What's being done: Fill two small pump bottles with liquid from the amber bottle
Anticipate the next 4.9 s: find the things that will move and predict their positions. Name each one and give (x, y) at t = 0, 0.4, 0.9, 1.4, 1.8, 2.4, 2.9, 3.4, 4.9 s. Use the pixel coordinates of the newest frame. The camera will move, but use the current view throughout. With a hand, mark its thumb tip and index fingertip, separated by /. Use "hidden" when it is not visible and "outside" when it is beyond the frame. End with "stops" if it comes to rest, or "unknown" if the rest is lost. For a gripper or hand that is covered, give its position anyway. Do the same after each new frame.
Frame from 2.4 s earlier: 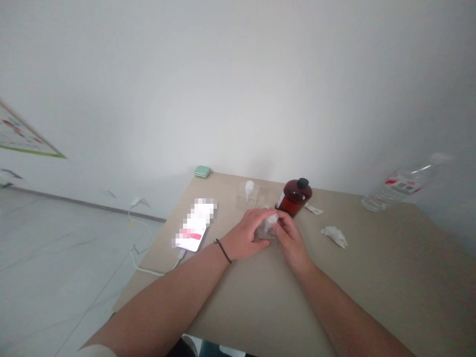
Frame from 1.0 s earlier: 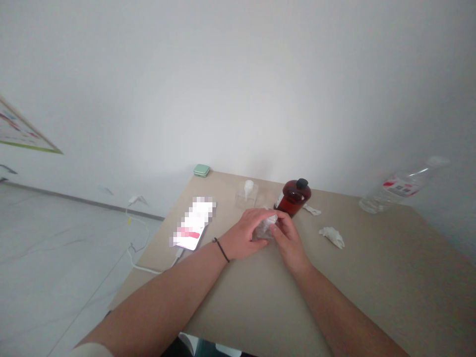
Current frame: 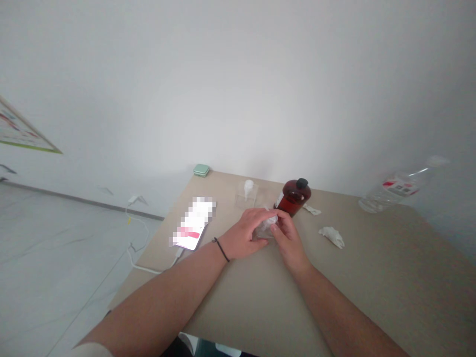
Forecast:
white pump head: (272, 220) (272, 220) (271, 220) (272, 221) (272, 218) (321, 218) (308, 224) (306, 223) hidden
amber bottle: (294, 198) (294, 198) (294, 198) (294, 198) (294, 198) (294, 198) (294, 198) (294, 198) (312, 211)
black bottle cap: (302, 182) (302, 182) (302, 182) (302, 182) (302, 182) (302, 182) (302, 182) (302, 182) (342, 183)
left hand: (266, 240)/(278, 214) (266, 241)/(278, 214) (267, 241)/(278, 213) (266, 241)/(278, 213) (267, 244)/(267, 204) (270, 250)/(265, 204) (270, 250)/(266, 207) (270, 251)/(266, 207) (269, 254)/(252, 209)
right hand: (271, 224)/(269, 213) (270, 224)/(270, 213) (272, 222)/(268, 213) (270, 224)/(268, 213) (273, 223)/(269, 213) (317, 220)/(318, 211) (314, 226)/(304, 219) (314, 226)/(303, 220) (323, 180)/(330, 186)

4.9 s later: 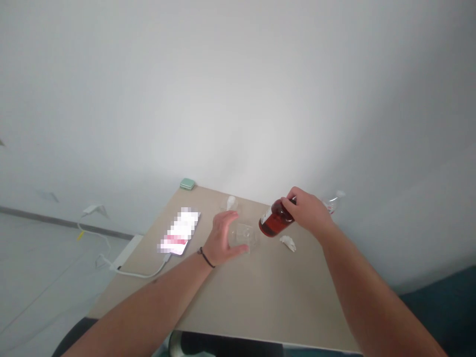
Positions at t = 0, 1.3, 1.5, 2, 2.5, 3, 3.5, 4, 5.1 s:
amber bottle: (277, 218) (262, 275) (262, 276) (260, 275) (261, 275) (263, 276) (264, 275) (262, 274) (271, 246)
black bottle cap: (293, 200) (270, 260) (269, 260) (276, 252) (283, 244) (289, 237) (281, 254) (292, 255) hidden
left hand: (249, 249)/(239, 216) (276, 300)/(263, 254) stops
right hand: (283, 198)/(287, 202) (260, 255)/(267, 254) (265, 260)/(264, 253) (261, 264)/(255, 236) (264, 264)/(262, 253) (281, 239)/(277, 237) (280, 255)/(276, 246) (266, 294)/(267, 245) (264, 256)/(268, 231)

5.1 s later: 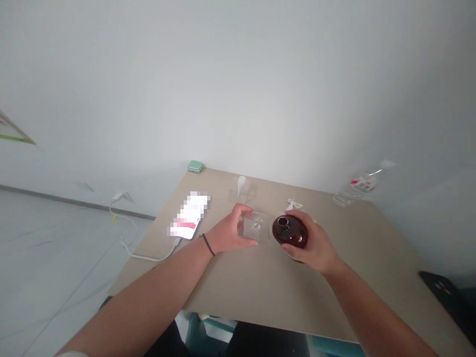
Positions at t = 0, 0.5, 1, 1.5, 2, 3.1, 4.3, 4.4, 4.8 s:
left hand: (256, 245)/(251, 212) (255, 250)/(258, 212) (254, 251)/(258, 217) stops
right hand: (281, 244)/(285, 214) (278, 250)/(277, 222) stops

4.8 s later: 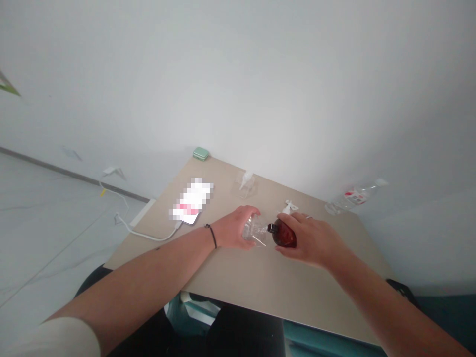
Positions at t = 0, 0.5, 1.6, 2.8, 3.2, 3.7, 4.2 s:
amber bottle: (284, 234) (285, 234) (285, 234) (284, 234) (284, 234) (293, 230) (281, 198)
left hand: (255, 246)/(261, 215) (255, 246)/(261, 216) (255, 246)/(261, 216) (255, 246)/(260, 215) (255, 246)/(260, 215) (255, 243)/(257, 212) (253, 237)/(252, 210)
right hand: (279, 245)/(278, 219) (280, 245)/(278, 218) (279, 245)/(278, 219) (279, 245)/(278, 218) (278, 245)/(278, 219) (285, 225)/(293, 206) (280, 190)/(292, 182)

